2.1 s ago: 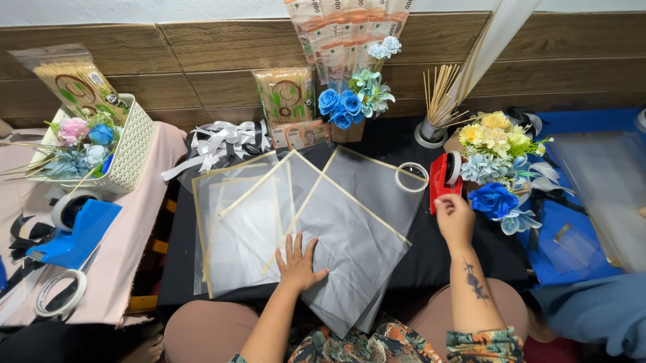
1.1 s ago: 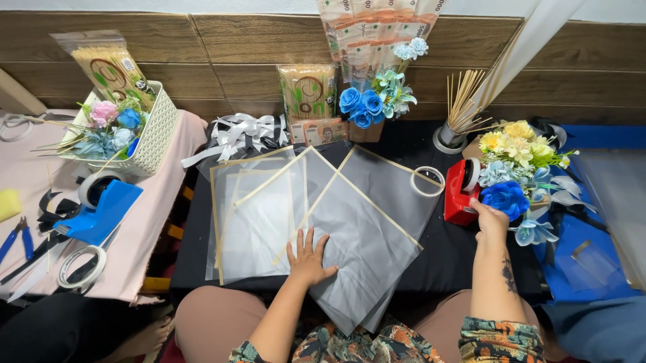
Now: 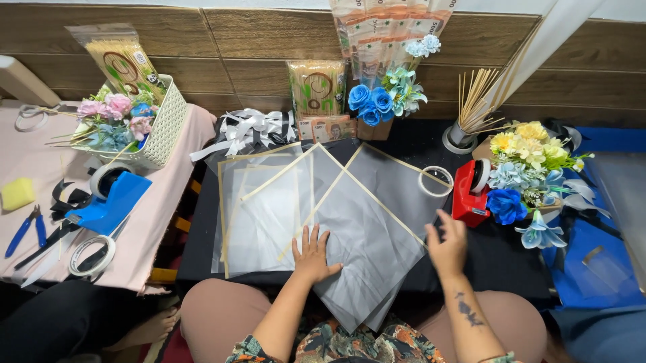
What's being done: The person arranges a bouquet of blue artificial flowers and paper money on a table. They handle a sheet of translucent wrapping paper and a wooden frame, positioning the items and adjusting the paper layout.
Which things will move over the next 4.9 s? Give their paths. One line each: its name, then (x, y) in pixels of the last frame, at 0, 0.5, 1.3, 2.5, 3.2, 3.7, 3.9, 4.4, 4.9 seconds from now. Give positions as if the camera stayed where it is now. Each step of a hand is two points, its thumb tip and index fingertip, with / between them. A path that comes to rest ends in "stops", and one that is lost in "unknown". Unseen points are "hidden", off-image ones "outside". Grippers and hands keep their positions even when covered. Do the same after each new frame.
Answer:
left hand: (343, 265)/(328, 232) (302, 239)/(299, 229) (304, 258)/(297, 246) (330, 267)/(333, 262) (331, 265)/(333, 262) (320, 261)/(322, 252) (306, 256)/(294, 242) (306, 253)/(302, 235) (307, 254)/(293, 235)
right hand: (429, 227)/(439, 214) (365, 262)/(372, 222) (364, 261)/(373, 222) (341, 244)/(329, 233) (333, 252)/(330, 223) (396, 234)/(402, 228) (395, 243)/(399, 235) (400, 243)/(403, 238) (460, 223)/(464, 217)

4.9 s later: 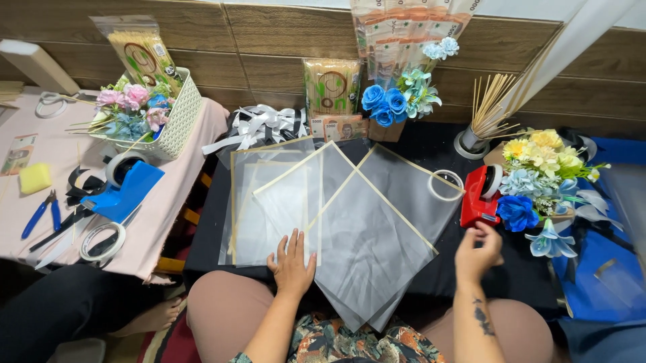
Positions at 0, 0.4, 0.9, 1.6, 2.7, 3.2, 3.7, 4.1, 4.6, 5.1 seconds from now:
left hand: (315, 254)/(302, 234) (313, 255)/(300, 233) (312, 255)/(300, 234) (313, 255)/(300, 233) (357, 240)/(352, 218) stops
right hand: (470, 230)/(475, 224) (492, 211)/(491, 213) (492, 206)/(498, 212) (486, 220)/(486, 226) (414, 208)/(426, 192) (371, 181)/(379, 170) (370, 182)/(378, 171) (369, 183)/(380, 170) (403, 176)/(408, 173) (495, 214)/(499, 212)

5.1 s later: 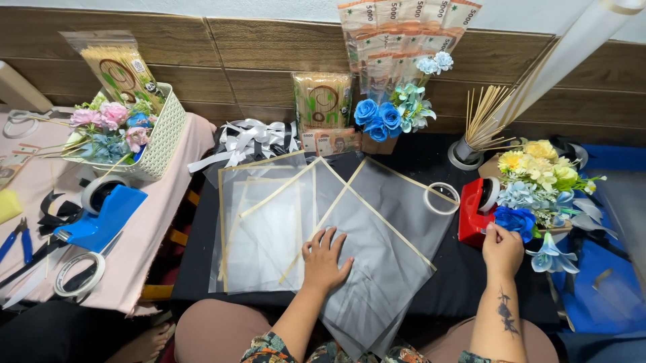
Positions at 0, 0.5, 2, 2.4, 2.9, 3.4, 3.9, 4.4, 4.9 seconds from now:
right hand: (489, 225)/(493, 223) (488, 220)/(494, 225) (394, 218)/(389, 199) (346, 196)/(336, 187) (328, 191)/(322, 191) (338, 196)/(320, 192) (342, 197)/(322, 192) (343, 188)/(340, 190) (379, 244)/(376, 236)

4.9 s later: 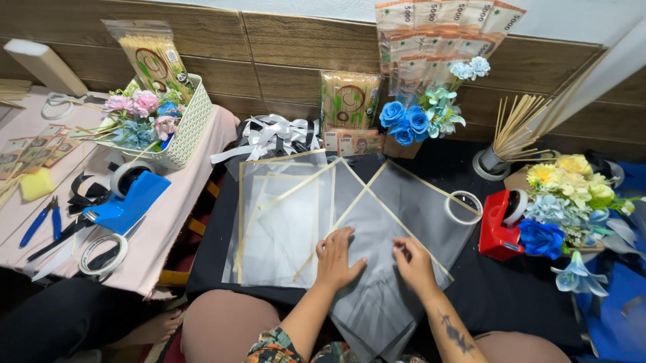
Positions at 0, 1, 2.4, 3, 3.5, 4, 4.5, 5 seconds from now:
translucent gold-edged wrapping paper: (371, 247) (364, 247) (362, 232) (366, 234) stops
left hand: (365, 261)/(353, 230) (310, 302)/(340, 288) (298, 259)/(307, 254) (359, 287)/(358, 261) (357, 286)/(353, 262) (358, 287)/(352, 261) (361, 289)/(353, 267) (362, 294)/(354, 270)
right hand: (395, 250)/(392, 242) (428, 325)/(388, 299) (379, 316)/(379, 313) (381, 312)/(385, 290) (379, 314)/(388, 290) (378, 315)/(384, 292) (374, 318)/(380, 309) (375, 318)/(379, 313)

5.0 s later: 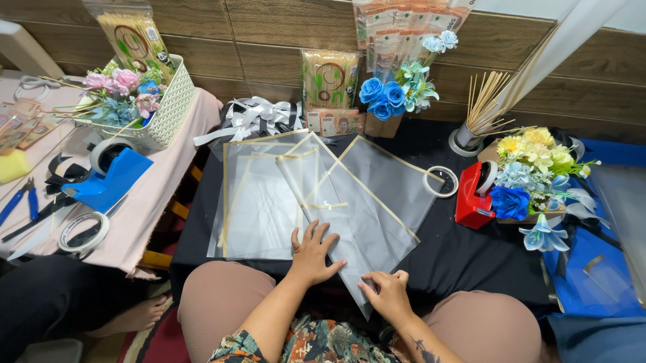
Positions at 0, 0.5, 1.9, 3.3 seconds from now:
translucent gold-edged wrapping paper: (350, 214) (350, 215) (354, 209) (338, 207)
right hand: (359, 285)/(362, 280) (359, 287)/(364, 281) (381, 267)/(394, 238) (358, 259)/(356, 237)

